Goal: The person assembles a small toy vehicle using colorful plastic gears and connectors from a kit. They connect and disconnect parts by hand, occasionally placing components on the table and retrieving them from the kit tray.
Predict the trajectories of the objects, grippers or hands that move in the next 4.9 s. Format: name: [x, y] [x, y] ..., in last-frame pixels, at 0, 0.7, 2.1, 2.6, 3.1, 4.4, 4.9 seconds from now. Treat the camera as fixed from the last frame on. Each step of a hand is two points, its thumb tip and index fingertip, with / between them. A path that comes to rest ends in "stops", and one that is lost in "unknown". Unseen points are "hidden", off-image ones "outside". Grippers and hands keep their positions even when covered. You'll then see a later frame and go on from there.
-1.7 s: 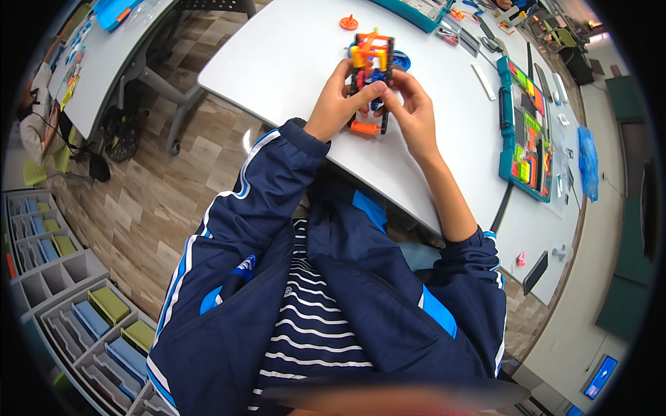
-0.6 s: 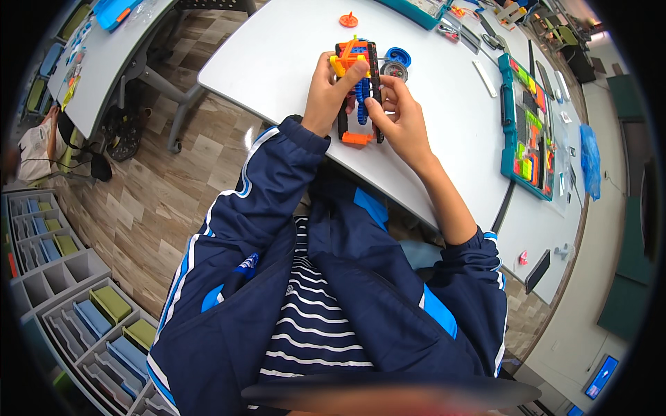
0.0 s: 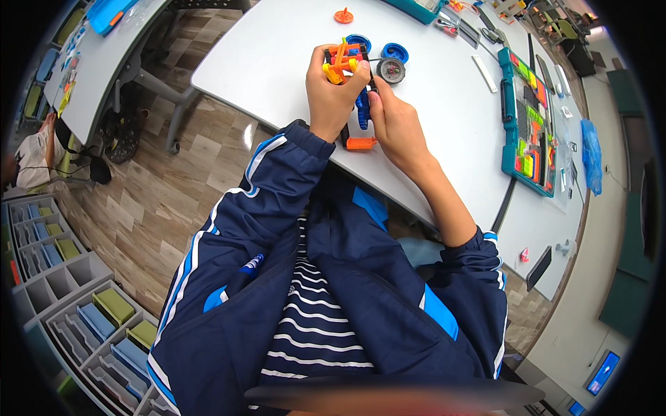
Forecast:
long black perforated beam: [343, 133] [338, 122] [365, 112] [360, 118] [354, 123] [346, 134] [343, 131]
black perforated beam with red connector: [371, 83] [399, 68] hidden hidden hidden hidden hidden
yellow and orange linkage assembly with blue gears: [347, 73] [332, 68] [380, 70] [378, 81] [383, 83] [380, 85] [380, 98]
small orange plate: [360, 144] [356, 137] [384, 147] [378, 149] [369, 149] [358, 156] [351, 156]
left hand: [369, 62]/[351, 52] [348, 51]/[337, 53] [359, 61]/[364, 65] [357, 59]/[364, 65] [357, 58]/[364, 67] [357, 54]/[377, 74] [359, 56]/[378, 76]
right hand: [369, 95]/[370, 79] [385, 85]/[396, 78] [358, 64]/[371, 52] [375, 58]/[377, 53] [379, 59]/[381, 54] [368, 55]/[374, 66] [378, 57]/[373, 68]

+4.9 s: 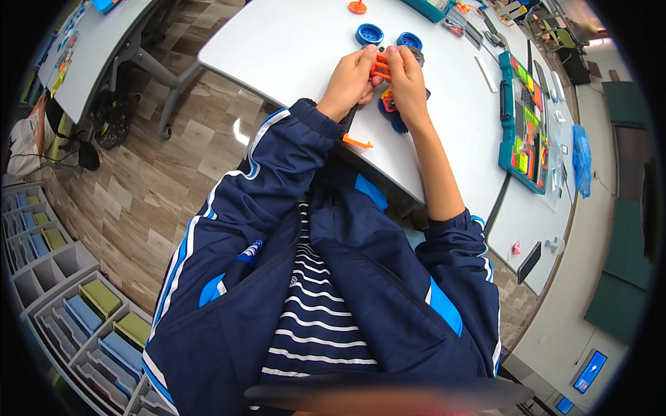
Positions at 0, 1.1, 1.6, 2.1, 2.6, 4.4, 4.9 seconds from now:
long black perforated beam: [350, 118] [353, 107] [356, 113] [361, 94] [373, 86] [358, 88] [366, 89]
yellow and orange linkage assembly with blue gears: [388, 87] [392, 89] [389, 88] [393, 89] [402, 85] [432, 80] [432, 80]
small orange plate: [357, 142] [358, 140] [365, 141] [367, 139] [376, 133] [359, 135] [367, 130]
left hand: [372, 45]/[387, 67] [367, 42]/[385, 67] [366, 42]/[381, 62] [365, 44]/[380, 60] [369, 42]/[389, 51] [360, 47]/[382, 72] [379, 49]/[391, 71]
right hand: [390, 48]/[383, 59] [400, 46]/[384, 58] [386, 49]/[382, 54] [385, 57]/[386, 58] [397, 55]/[395, 52] [372, 73]/[379, 69] [380, 70]/[382, 66]

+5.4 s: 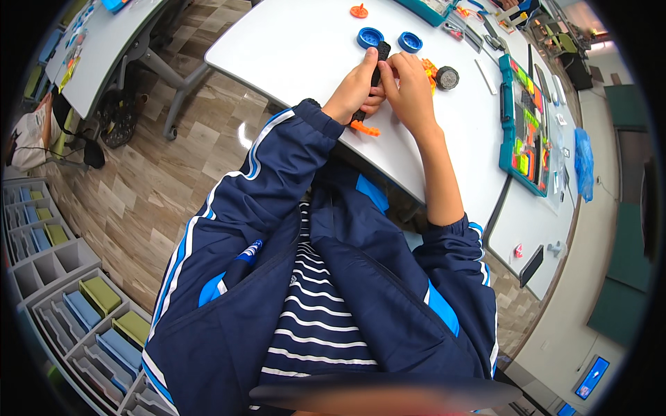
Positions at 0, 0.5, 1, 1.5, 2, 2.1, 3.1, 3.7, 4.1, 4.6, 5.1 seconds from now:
long black perforated beam: [376, 77] [380, 62] [380, 71] [380, 63] [378, 52] [378, 52] [336, 44] [343, 42] [358, 40] [397, 58] [405, 68]
small orange plate: [365, 128] [368, 131] [369, 124] [369, 127] [376, 129] [376, 129] [387, 80] [383, 80] [406, 74] [398, 88] hidden
left hand: [374, 49]/[390, 78] [373, 52]/[386, 76] [378, 54]/[391, 78] [374, 51]/[385, 83] [373, 55]/[390, 76] [373, 54]/[391, 75] [356, 50]/[367, 64] [363, 54]/[373, 82] [371, 55]/[372, 77] [394, 75]/[388, 86] [406, 82]/[396, 89]
right hand: [380, 66]/[388, 70] [380, 65]/[388, 69] [385, 62]/[393, 68] [380, 61]/[386, 67] [378, 63]/[377, 61] [378, 62]/[377, 61] [370, 69]/[377, 81] [381, 63]/[381, 81] [395, 62]/[401, 69] [405, 56]/[397, 60] [422, 54]/[408, 65]

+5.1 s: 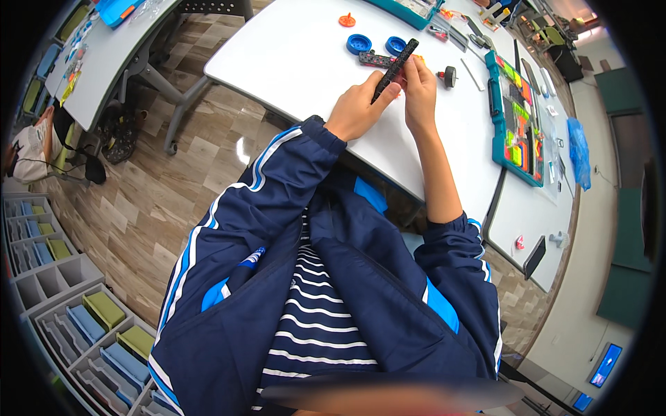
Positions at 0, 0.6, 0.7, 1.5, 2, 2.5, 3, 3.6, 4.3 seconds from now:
long black perforated beam: [393, 71] [378, 88] [379, 90] [370, 98] [368, 99] [365, 94] [359, 82] [344, 74] [458, 96]
left hand: [394, 84]/[386, 92] [379, 68]/[387, 85] [380, 71]/[388, 79] [374, 78]/[387, 93] [372, 77]/[386, 91] [362, 74]/[371, 88] [353, 63]/[354, 97] [347, 73]/[347, 74] [389, 101]/[384, 74]
right hand: [408, 56]/[396, 68] [400, 57]/[382, 68] [408, 56]/[382, 63] [391, 62]/[374, 72] [391, 64]/[375, 75] [376, 75]/[374, 77] [366, 80]/[370, 83] [385, 81]/[393, 78] [472, 136]/[474, 130]

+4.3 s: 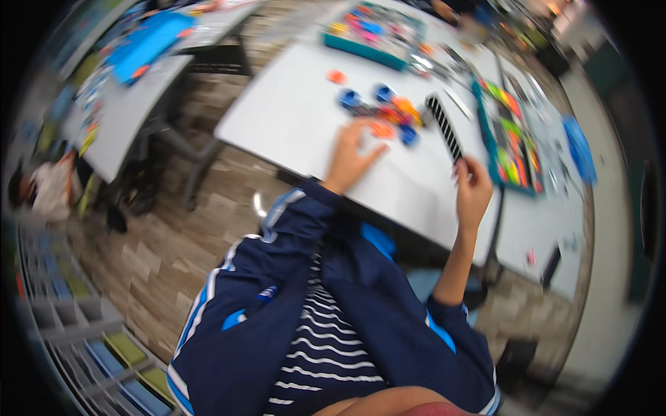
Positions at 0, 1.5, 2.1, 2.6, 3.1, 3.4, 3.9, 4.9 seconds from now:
long black perforated beam: [445, 130] [544, 171] [545, 171] [546, 175] [547, 175] [545, 175] [535, 173] [521, 170]
left hand: [383, 147]/[375, 123] [510, 140]/[514, 143] [514, 151]/[514, 155] [515, 153]/[513, 155] [510, 156]/[510, 147] [509, 155]/[508, 150] [511, 151]/[510, 150] [514, 147]/[515, 150]
right hand: [464, 165]/[465, 159] [547, 190]/[549, 188] [549, 193]/[552, 190] [550, 195]/[552, 193] [550, 196]/[553, 193] [550, 196]/[552, 193] [541, 192]/[543, 188] [525, 184]/[529, 184]

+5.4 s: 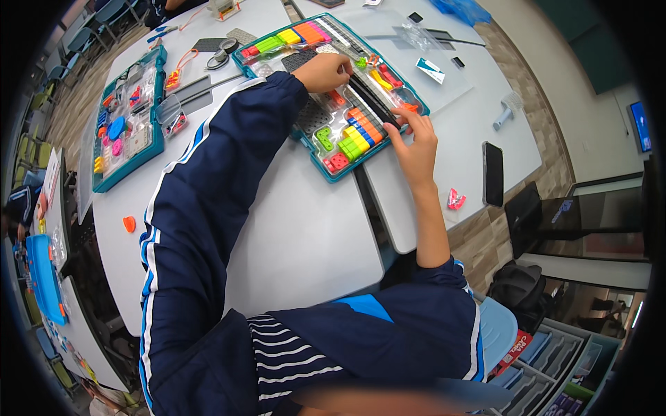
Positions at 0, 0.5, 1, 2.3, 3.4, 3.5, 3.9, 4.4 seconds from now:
black perforated beam with red connector: hidden hidden hidden [174, 231] [158, 219] [158, 215] [168, 211] [165, 218]
left hand: [346, 74]/[348, 72] [340, 67]/[346, 66] [345, 73]/[349, 67] [174, 243]/[163, 234] [158, 248]/[162, 233] [160, 249]/[162, 232] [173, 254]/[168, 236] [179, 261]/[163, 236]
right hand: [387, 126]/[392, 115] [392, 123]/[393, 116] [383, 123]/[385, 120] [402, 108]/[401, 103] [172, 256]/[168, 241] [171, 255]/[169, 240] [180, 250]/[176, 235] [176, 254]/[176, 238]

